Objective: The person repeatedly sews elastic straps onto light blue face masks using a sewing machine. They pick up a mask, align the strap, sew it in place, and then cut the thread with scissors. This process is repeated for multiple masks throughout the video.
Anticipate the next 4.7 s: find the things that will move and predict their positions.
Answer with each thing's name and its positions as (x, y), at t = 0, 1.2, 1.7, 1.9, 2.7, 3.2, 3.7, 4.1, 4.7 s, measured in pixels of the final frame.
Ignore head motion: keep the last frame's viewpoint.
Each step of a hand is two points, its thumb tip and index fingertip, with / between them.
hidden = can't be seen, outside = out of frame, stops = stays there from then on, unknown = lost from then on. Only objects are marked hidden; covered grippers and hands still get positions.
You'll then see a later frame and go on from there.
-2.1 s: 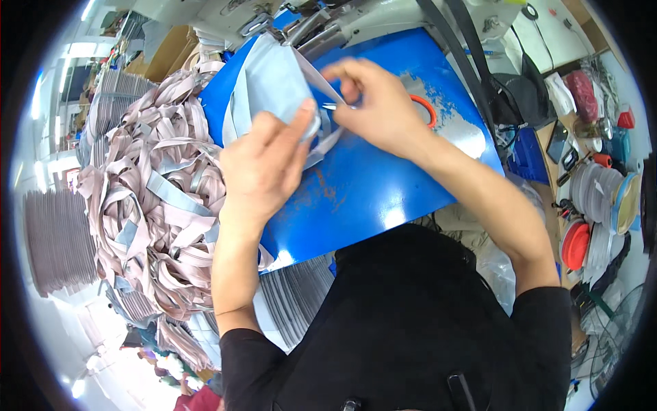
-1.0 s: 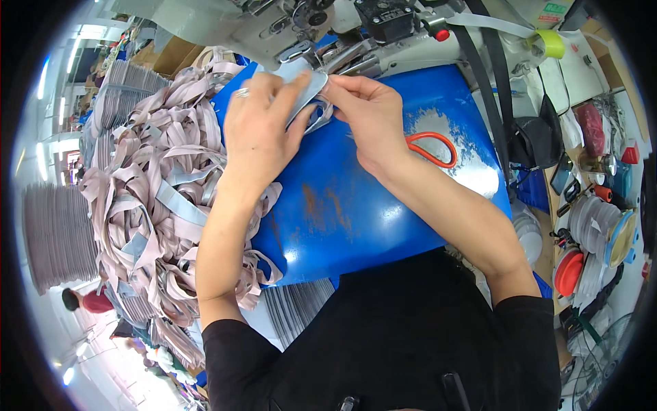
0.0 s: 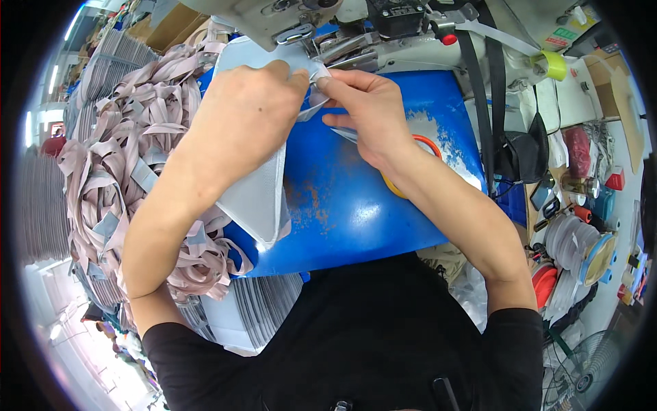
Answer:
pink and light blue pouch piece with mesh pocket: (259, 144) (313, 161) (299, 157) (296, 160) (286, 154) (306, 160) (298, 142) (284, 148) (281, 155)
left hand: (279, 100)/(301, 72) (323, 102)/(322, 75) (250, 173)/(232, 147) (243, 178)/(222, 149) (230, 167)/(208, 138) (313, 109)/(326, 77) (244, 147)/(217, 122) (228, 168)/(217, 135) (218, 164)/(207, 134)
right hand: (321, 81)/(318, 79) (325, 80)/(318, 82) (327, 106)/(307, 80) (327, 99)/(302, 75) (327, 101)/(311, 82) (333, 112)/(317, 86) (334, 95)/(314, 80) (436, 28)/(414, 47) (329, 102)/(311, 78)

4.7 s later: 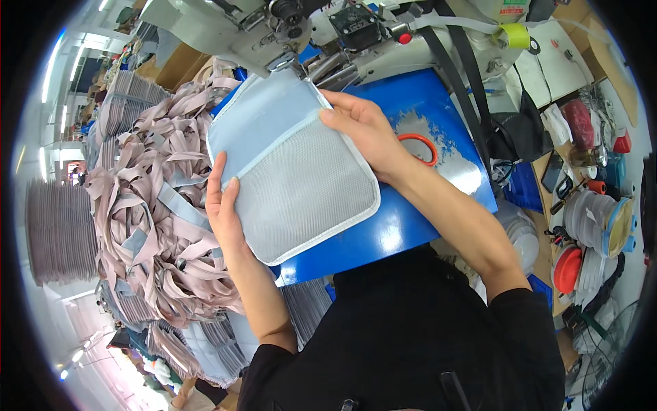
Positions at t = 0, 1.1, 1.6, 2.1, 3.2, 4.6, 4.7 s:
pink and light blue pouch piece with mesh pocket: (289, 166) (261, 107) (236, 153) (237, 155) (345, 237) (328, 234) (327, 237)
scissors with red and yellow handles: (406, 150) (406, 150) (406, 150) (404, 166) (402, 146) stops
left hand: (236, 181)/(224, 156) (212, 118)/(219, 107) (219, 181)/(212, 172) (216, 186)/(209, 175) (369, 227)/(354, 228) (293, 305)/(287, 299) (273, 317)/(262, 311)

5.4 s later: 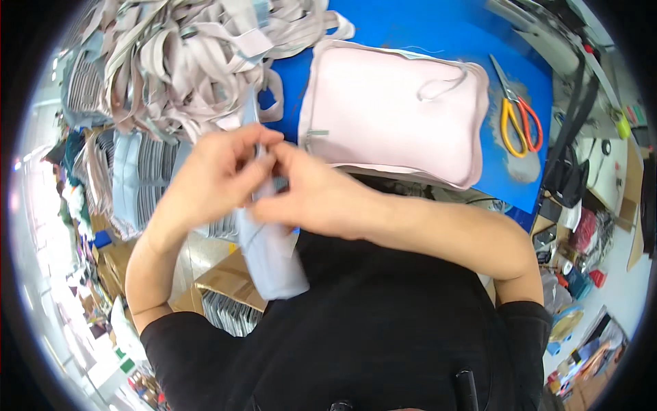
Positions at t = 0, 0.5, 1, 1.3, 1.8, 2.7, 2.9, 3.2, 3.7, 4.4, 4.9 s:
pink and light blue pouch piece with mesh pocket: (392, 113) (392, 113) (379, 49) (383, 50) (442, 66) (467, 69) (466, 63) (465, 69) (461, 68) (492, 1) hidden
plain light blue fabric panel: (265, 221) (419, 134) (401, 99) (401, 104) (436, 98) (492, 95) (497, 73) (500, 67) (491, 60) (544, 11) outside
left hand: (267, 161)/(279, 142) (335, 68)/(325, 80) (335, 50)/(333, 48) (336, 51)/(335, 47) (357, 52)/(357, 44) (407, 46)/(412, 41) (404, 36)/(407, 30) (405, 50)/(400, 35) (401, 54)/(397, 39) outside outside
right hand: (258, 212)/(259, 168) (437, 109)/(417, 104) (414, 68)/(419, 64) (416, 72)/(421, 70) (455, 88)/(457, 87) (496, 119)/(505, 117) (494, 120)/(511, 124) (497, 127)/(516, 130) (493, 124)/(521, 129) (504, 68)/(499, 70) (489, 38)/(479, 46)

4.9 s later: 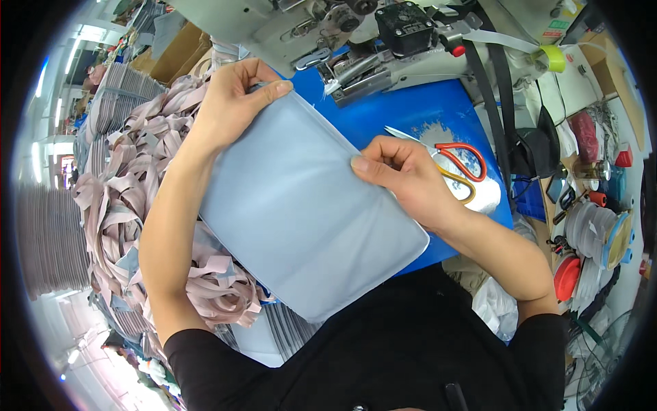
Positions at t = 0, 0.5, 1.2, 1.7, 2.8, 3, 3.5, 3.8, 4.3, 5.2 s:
pink and light blue pouch piece with mesh pocket: hidden hidden hidden hidden (328, 139) (319, 137) (298, 134) (309, 137) (285, 149) (294, 160)
plain light blue fabric panel: (306, 200) (304, 188) (296, 171) (292, 149) (255, 116) (278, 113) (248, 86) (257, 104) (254, 113) (244, 101)
left hand: (287, 87)/(278, 88) (285, 66)/(287, 51) (289, 42)/(289, 24) (277, 65)/(266, 47) (331, 118)/(338, 110) (342, 146)/(350, 133) (261, 86)/(265, 98) (262, 89)/(272, 82) (327, 181)/(329, 175) (234, 95)/(248, 91)
right hand: (355, 166)/(356, 175) (349, 132)/(338, 129) (349, 115)/(339, 114) (338, 96)/(331, 101) (335, 110)/(329, 109) (329, 96)/(325, 99) (331, 92)/(331, 98) (333, 91)/(330, 99) (325, 111)/(324, 111) (325, 119)/(322, 106)

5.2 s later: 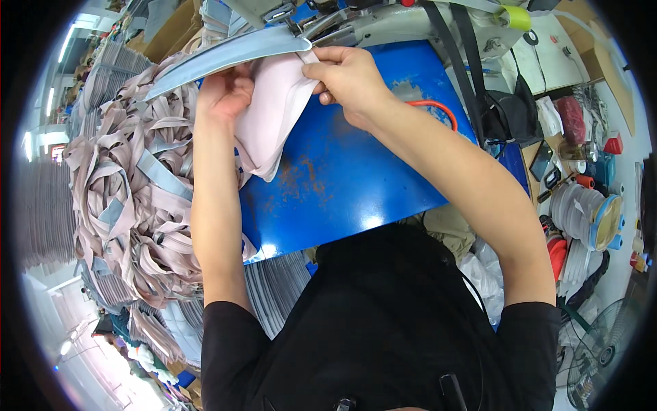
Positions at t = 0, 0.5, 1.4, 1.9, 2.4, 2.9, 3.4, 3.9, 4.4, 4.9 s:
pink and light blue pouch piece with mesh pocket: (272, 111) (270, 104) (316, 125) (325, 124) (336, 130) (309, 80) (290, 88) (274, 116) (268, 120) (310, 140)
plain light blue fabric panel: (231, 57) (254, 44) (244, 68) (256, 106) (282, 86) (268, 46) (247, 72) (248, 67) (256, 53) (251, 98)
left hand: (223, 54)/(236, 51) (233, 68)/(281, 33) (281, 92)/(299, 53) (315, 76)/(308, 54) (325, 117)/(328, 110) (298, 65)/(304, 57) (283, 110)/(290, 76) (247, 77)/(277, 33) (236, 70)/(282, 47) (282, 85)/(297, 51)
right hand: (300, 70)/(300, 61) (309, 66)/(304, 57) (314, 71)/(310, 59) (311, 73)/(302, 54) (338, 109)/(329, 101) (309, 52)/(304, 55) (301, 56)/(308, 56) (305, 71)/(297, 60) (313, 65)/(305, 59) (315, 63)/(308, 56)

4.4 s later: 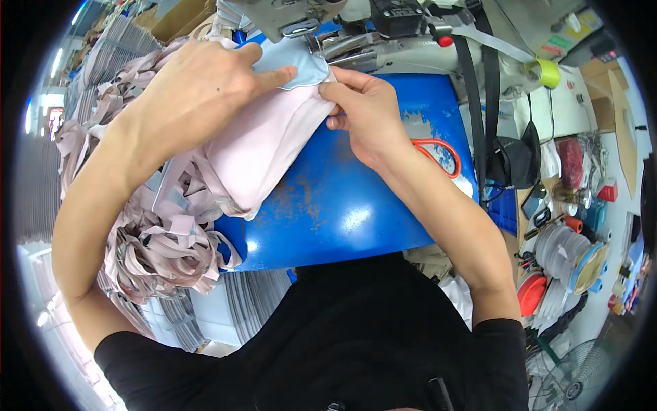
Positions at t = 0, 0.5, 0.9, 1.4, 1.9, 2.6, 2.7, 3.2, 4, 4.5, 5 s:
pink and light blue pouch piece with mesh pocket: (267, 144) (308, 170) (355, 184) hidden hidden (293, 110) (280, 115) (264, 130) (270, 130) (302, 94) (326, 178)
plain light blue fabric panel: (262, 67) (251, 116) (277, 140) (298, 148) (275, 128) (272, 70) (262, 73) (259, 69) (266, 65) (195, 66) (229, 122)
left hand: (238, 85)/(291, 65) (286, 108)/(306, 71) (329, 102)/(322, 82) (348, 216)/(367, 198) (340, 166)/(352, 156) (263, 101)/(293, 60) (236, 114)/(274, 67) (227, 100)/(287, 79) (231, 98)/(281, 79) (264, 99)/(282, 73) (309, 119)/(314, 85)
right hand: (321, 88)/(313, 78) (323, 85)/(317, 74) (328, 105)/(325, 85) (368, 197)/(359, 171) (349, 148)/(337, 134) (315, 72)/(314, 72) (308, 76)/(310, 73) (320, 99)/(320, 85) (320, 101)/(317, 81) (316, 76)/(317, 73) (323, 79)/(319, 73)

